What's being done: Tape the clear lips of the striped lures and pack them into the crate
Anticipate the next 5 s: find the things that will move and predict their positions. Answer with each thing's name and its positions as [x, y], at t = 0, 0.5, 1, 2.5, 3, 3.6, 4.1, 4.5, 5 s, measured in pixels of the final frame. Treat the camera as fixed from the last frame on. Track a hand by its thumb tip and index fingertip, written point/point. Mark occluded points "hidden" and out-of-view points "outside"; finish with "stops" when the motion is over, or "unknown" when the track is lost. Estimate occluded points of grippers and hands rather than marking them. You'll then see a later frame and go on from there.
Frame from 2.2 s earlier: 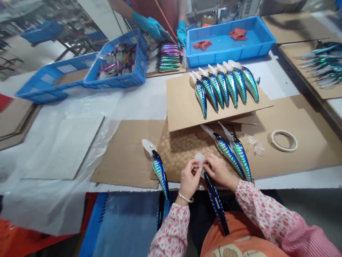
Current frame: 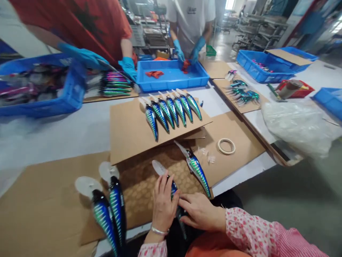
blue-green striped lure: [172, 188] [170, 187] [170, 187] [170, 187] [170, 187] [170, 187] [177, 218] stops
roll of white masking tape: [226, 146] [219, 152] [198, 180] [206, 168] [200, 172] [229, 150] stops
left hand: [176, 189]/[175, 176] [190, 187]/[186, 175] [188, 191]/[189, 190] [194, 185]/[192, 180] [189, 193]/[191, 192] [162, 170]/[160, 169] [168, 197]/[167, 193] [166, 189]/[167, 190] [165, 189]/[166, 184]
right hand: [182, 216]/[177, 201] [218, 160]/[219, 161] [198, 194]/[199, 192] [201, 175]/[200, 177] [207, 168]/[204, 172] [193, 175]/[189, 173] [173, 189]/[172, 190] [171, 187]/[171, 189] [171, 189]/[168, 188]

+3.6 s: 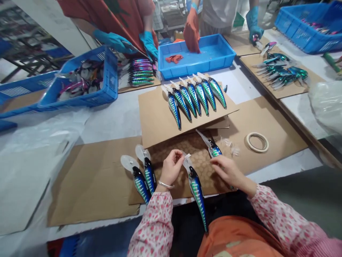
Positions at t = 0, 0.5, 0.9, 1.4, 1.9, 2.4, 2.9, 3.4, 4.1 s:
blue-green striped lure: [196, 188] [200, 202] [200, 204] [200, 204] [198, 204] [198, 205] stops
left hand: [185, 157]/[183, 156] [191, 182]/[190, 178] [189, 174]/[190, 174] [188, 174]/[188, 169] [186, 176]/[188, 176] [186, 175]/[185, 167] [188, 179]/[189, 176] [187, 177]/[187, 176] [187, 175]/[185, 171]
right hand: [215, 164]/[211, 162] [194, 174]/[194, 175] [194, 173]/[193, 175] [193, 174]/[191, 173] [193, 172]/[192, 174] [192, 175]/[190, 177] stops

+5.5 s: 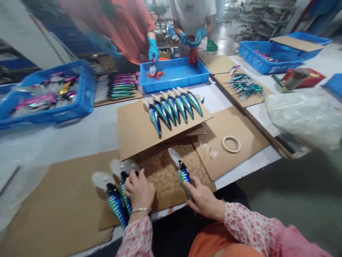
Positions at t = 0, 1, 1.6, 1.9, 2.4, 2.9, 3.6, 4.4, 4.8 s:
blue-green striped lure: [185, 177] [183, 168] [183, 168] [183, 168] [183, 168] [185, 187] [186, 193] [186, 201] [186, 202]
roll of white masking tape: [231, 144] [210, 172] [213, 167] [227, 148] [234, 143] stops
left hand: [149, 180]/[146, 170] [200, 181]/[201, 175] [196, 184]/[198, 185] [184, 177]/[187, 178] [175, 161]/[175, 162] [179, 182]/[179, 181] [178, 176]/[179, 174] [176, 178]/[176, 177] [175, 177]/[175, 178]
right hand: [189, 203]/[183, 184] [211, 183]/[212, 185] [207, 176]/[206, 178] [229, 148]/[227, 149] [197, 166]/[194, 165] [183, 176]/[181, 177] [181, 176]/[179, 175] [181, 175]/[181, 177] [180, 177]/[179, 179]

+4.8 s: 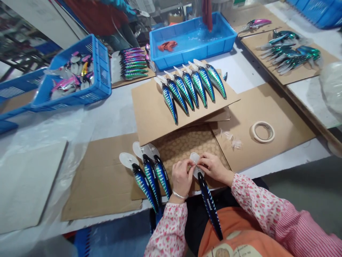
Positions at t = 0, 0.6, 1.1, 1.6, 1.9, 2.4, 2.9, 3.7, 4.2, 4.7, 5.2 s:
blue-green striped lure: [207, 196] [207, 197] [208, 198] [174, 174] [163, 169] [166, 168] stops
blue-green striped lure: [169, 100] [169, 100] [169, 100] [169, 100] [169, 100] [169, 113] [216, 171] [199, 162] stops
blue-green striped lure: [177, 94] [177, 94] [177, 94] [177, 94] [177, 94] [177, 106] [223, 164] [235, 139] stops
roll of white masking tape: [263, 131] [263, 131] [263, 131] [263, 131] [263, 131] [263, 131] [263, 131] [260, 133] [245, 159] [247, 162] [245, 158]
left hand: [193, 165]/[193, 166] [193, 168]/[194, 165] [194, 165]/[194, 161] [185, 185]/[176, 170] [172, 176]/[172, 161] [170, 181]/[169, 168] [219, 175]/[213, 162] [220, 165]/[215, 154] [235, 171]/[238, 165] [227, 176]/[229, 179] [232, 178]/[235, 181]
right hand: [198, 165]/[197, 166] [198, 166]/[198, 168] [200, 173]/[200, 169] [179, 174]/[172, 166] [172, 123]/[171, 114] [181, 129]/[176, 109] [229, 192]/[227, 173] [258, 139]/[259, 141] [243, 172]/[244, 172] [242, 171]/[237, 170] [242, 163]/[238, 165]

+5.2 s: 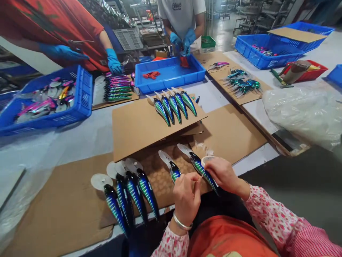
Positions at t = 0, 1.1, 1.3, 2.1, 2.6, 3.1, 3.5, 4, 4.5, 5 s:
blue-green striped lure: [175, 171] [185, 198] [185, 200] [186, 200] [186, 201] [184, 201] [184, 202] [184, 203] [186, 200] [157, 182]
blue-green striped lure: [200, 166] [200, 166] [200, 166] [200, 166] [200, 166] [200, 166] [200, 166] [200, 166] [201, 148] [195, 166]
roll of white masking tape: [210, 163] [230, 143] stops
left hand: [197, 181]/[199, 183] [174, 180]/[173, 181] [175, 183]/[175, 182] [174, 175]/[175, 171] [171, 177]/[173, 173] [171, 176]/[171, 176] [169, 178]/[171, 171] [168, 179]/[166, 172] [191, 195]/[192, 184] [171, 177]/[171, 166]
right hand: [207, 167]/[205, 170] [183, 174]/[182, 173] [178, 176]/[178, 176] [178, 175]/[179, 176] [178, 175]/[178, 175] [176, 176]/[176, 177] [175, 177]/[175, 179] [175, 177]/[175, 179] [204, 152]/[204, 148] [199, 173]/[198, 166]

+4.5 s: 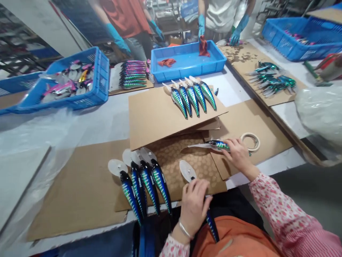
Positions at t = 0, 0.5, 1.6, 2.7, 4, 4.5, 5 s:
blue-green striped lure: [202, 198] [171, 174] stops
blue-green striped lure: [222, 146] [214, 164] [212, 182] [212, 182] [212, 182] [210, 186] [208, 187]
roll of white masking tape: [250, 142] [250, 142] [233, 161] [226, 168] [253, 147] stops
left hand: [207, 193]/[208, 182] [186, 171]/[187, 161] [221, 177]/[219, 163] [212, 182]/[213, 179] [192, 160]/[192, 160] [193, 172]/[194, 170] [191, 167]/[193, 164]
right hand: [222, 150]/[221, 145] [214, 170]/[214, 164] [232, 172]/[233, 171] [221, 180]/[221, 177] [247, 152]/[240, 144] [195, 165]/[192, 165] [195, 165]/[194, 165]

